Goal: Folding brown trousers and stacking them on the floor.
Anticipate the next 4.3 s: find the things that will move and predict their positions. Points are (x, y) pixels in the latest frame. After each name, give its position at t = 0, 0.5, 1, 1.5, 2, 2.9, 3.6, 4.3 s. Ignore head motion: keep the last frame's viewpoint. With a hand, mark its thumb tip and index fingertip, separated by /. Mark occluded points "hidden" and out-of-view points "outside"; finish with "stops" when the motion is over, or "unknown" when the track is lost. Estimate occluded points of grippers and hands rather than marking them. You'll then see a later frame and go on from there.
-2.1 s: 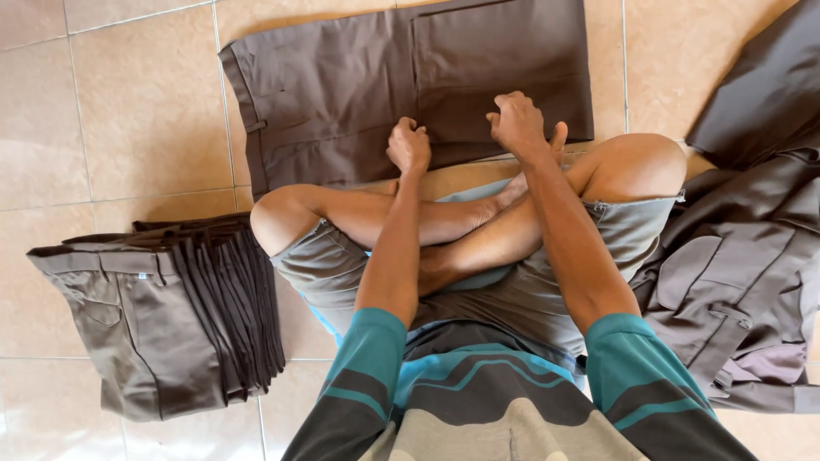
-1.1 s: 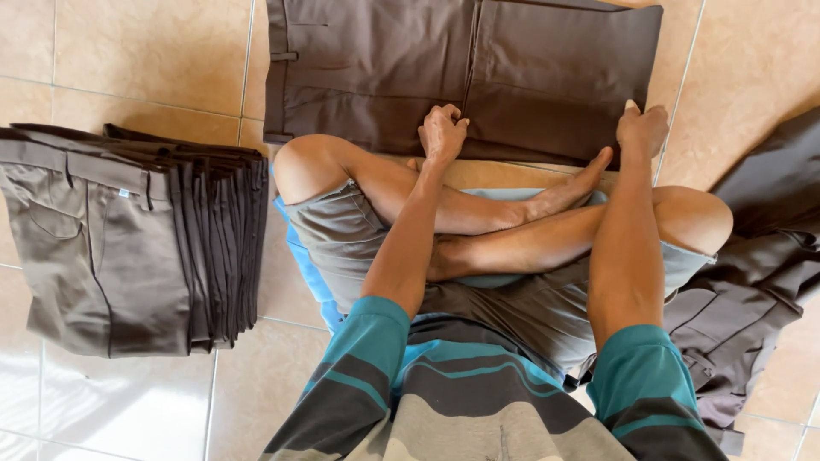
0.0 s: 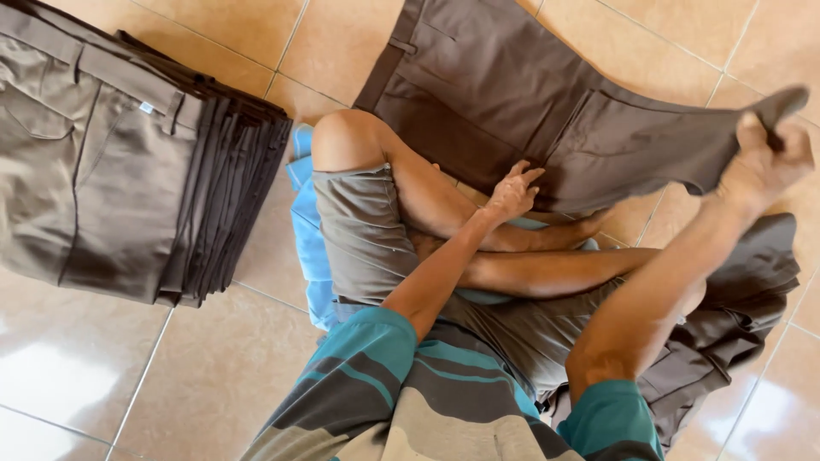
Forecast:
brown trousers: (551, 109) (476, 84) (508, 87) (502, 89) (493, 88) (486, 87) (484, 77) (504, 89)
left hand: (537, 188)/(542, 169) (497, 194)/(505, 175) (471, 126)/(477, 126) (425, 84)/(416, 83) (420, 87)/(389, 85) (423, 90)/(405, 70) outside (497, 187)/(507, 153)
right hand: (747, 115)/(762, 129) (533, 117)/(547, 119) (568, 144)/(582, 150) (561, 148)/(565, 158) (540, 151)/(556, 129) (542, 150)/(559, 127) (527, 139)/(555, 125) (556, 146)/(534, 162)

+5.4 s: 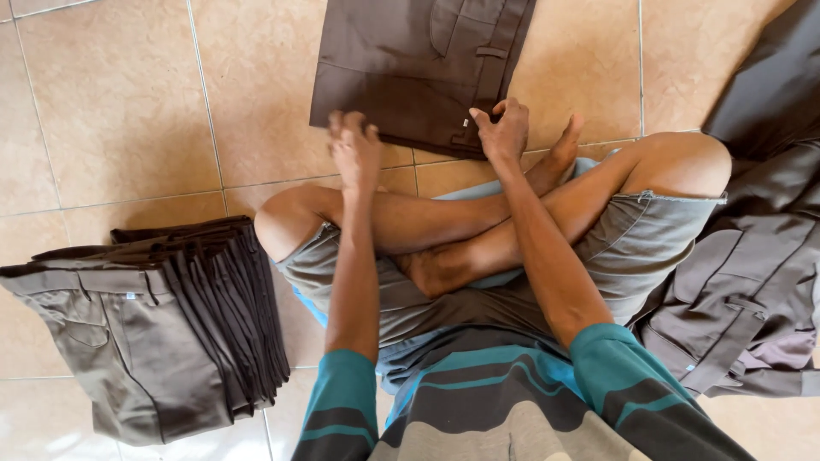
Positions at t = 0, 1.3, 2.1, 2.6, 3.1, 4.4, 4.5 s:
brown trousers: (420, 67) (447, 69) (448, 64) (422, 59) (410, 63) (424, 86) (424, 86)
left hand: (371, 129)/(362, 118) (405, 164)/(403, 166) (333, 85)/(335, 87) (351, 113)/(333, 102) (390, 152)/(345, 118) (383, 140)/(338, 101) (381, 146)/(343, 109)
right hand: (476, 110)/(497, 112) (506, 93)/(517, 59) (453, 168)/(447, 147) (453, 155)/(453, 152) (504, 89)/(521, 85) (475, 113)/(499, 82) (475, 111)/(499, 79)

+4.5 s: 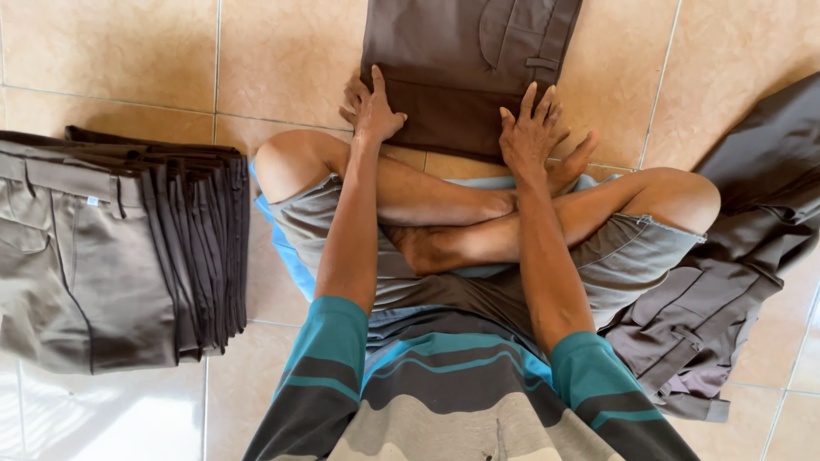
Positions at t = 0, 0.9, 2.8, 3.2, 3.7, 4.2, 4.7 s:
brown trousers: (461, 70) (461, 78) (16, 320) (120, 265) stops
brown trousers: (682, 320) (682, 320) (682, 320) (682, 320) (682, 320) (682, 320) (718, 346)
left hand: (402, 118)/(372, 68) (393, 78)/(355, 73) (55, 364)/(42, 374) (127, 326)/(94, 369) (254, 218)/(188, 214) (777, 309)/outside (676, 321)/(716, 299)
right hand: (505, 108)/(535, 84) (525, 87)/(554, 92) (68, 184)/(77, 170) (180, 199)/(155, 155) (555, 178)/(591, 156) (738, 350)/outside (672, 356)/(697, 367)

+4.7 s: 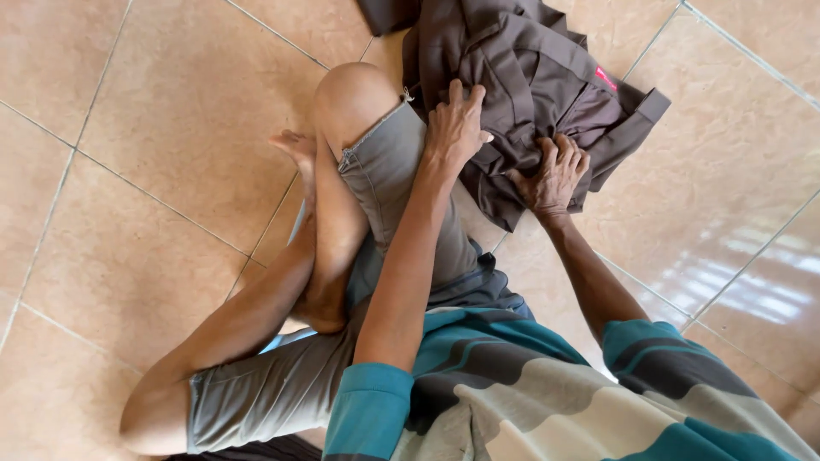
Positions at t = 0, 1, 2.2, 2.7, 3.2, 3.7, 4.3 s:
brown trousers: (538, 102) (91, 214) (154, 249) (184, 245) (61, 315) (200, 205) (230, 199)
left hand: (490, 134)/(479, 90) (72, 306)/(9, 317) (177, 284)/(187, 256) (157, 264)/(148, 252) (75, 260)/(61, 269) (209, 239)/(166, 238) (298, 252)/(245, 243)
right hand: (505, 169)/(542, 140) (158, 197)/(128, 160) (182, 283)/(147, 284) (287, 200)/(260, 191) (96, 333)/(74, 335) (265, 274)/(254, 261) (215, 146)/(192, 117)

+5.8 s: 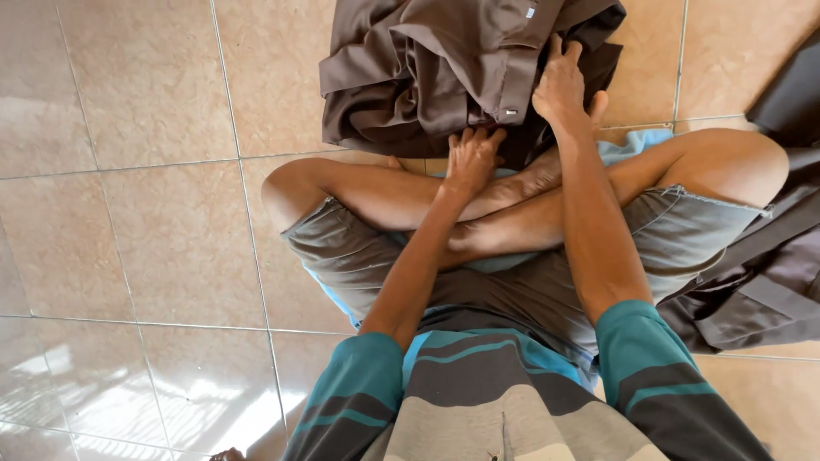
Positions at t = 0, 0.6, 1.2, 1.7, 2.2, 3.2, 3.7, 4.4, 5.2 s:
brown trousers: (461, 70) (445, 74) (455, 77) (445, 78) (446, 73) (438, 98) (442, 108) (439, 106) (434, 105)
left hand: (495, 156)/(502, 137) (277, 115)/(284, 112) (365, 122)/(362, 94) (409, 108)/(378, 63) (439, 143)/(419, 112) (460, 155)/(456, 125) (460, 159)/(450, 118) (430, 125)/(431, 125) (293, 101)/(304, 105)
right hand: (544, 78)/(548, 44) (548, 80)/(548, 44) (569, 41)/(557, 41) (565, 40)/(577, 16) (510, 72)/(523, 82) (467, 145)/(449, 134) (475, 148)/(455, 147) (480, 116)/(473, 103) (517, 125)/(506, 107)

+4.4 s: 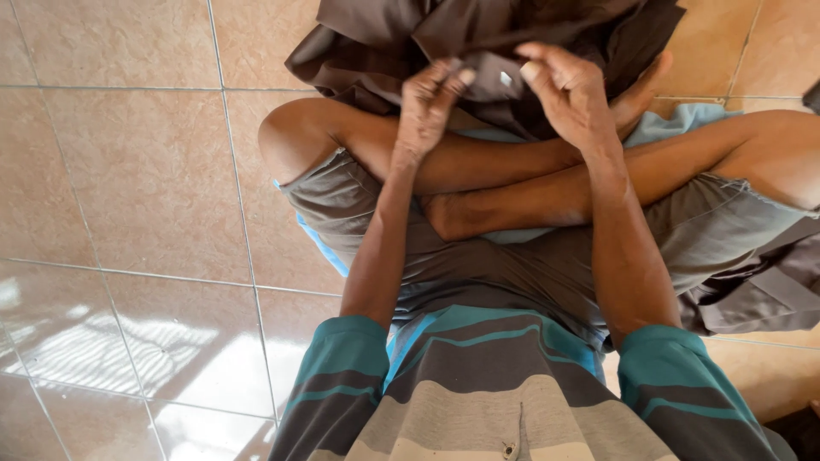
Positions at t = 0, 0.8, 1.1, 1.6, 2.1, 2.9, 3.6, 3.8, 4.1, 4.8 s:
brown trousers: (480, 51) (465, 48) (464, 37) (487, 36) (509, 33) (499, 18) (487, 24) (486, 27) (473, 31) (450, 15)
left hand: (467, 74)/(467, 73) (301, 25)/(313, 31) outside (486, 33)/(471, 52) outside (555, 41)/(565, 8) (554, 100)/(556, 34) (553, 95)/(566, 47) (477, 38)/(457, 25) outside/(332, 8)
right hand: (529, 69)/(521, 52) (550, 83)/(541, 60) (554, 57)/(551, 38) (588, 45)/(612, 49) (567, 63)/(582, 69) (574, 73)/(573, 75) (574, 75)/(561, 61) (560, 76)/(567, 62) (539, 62)/(559, 30) (503, 86)/(492, 71)

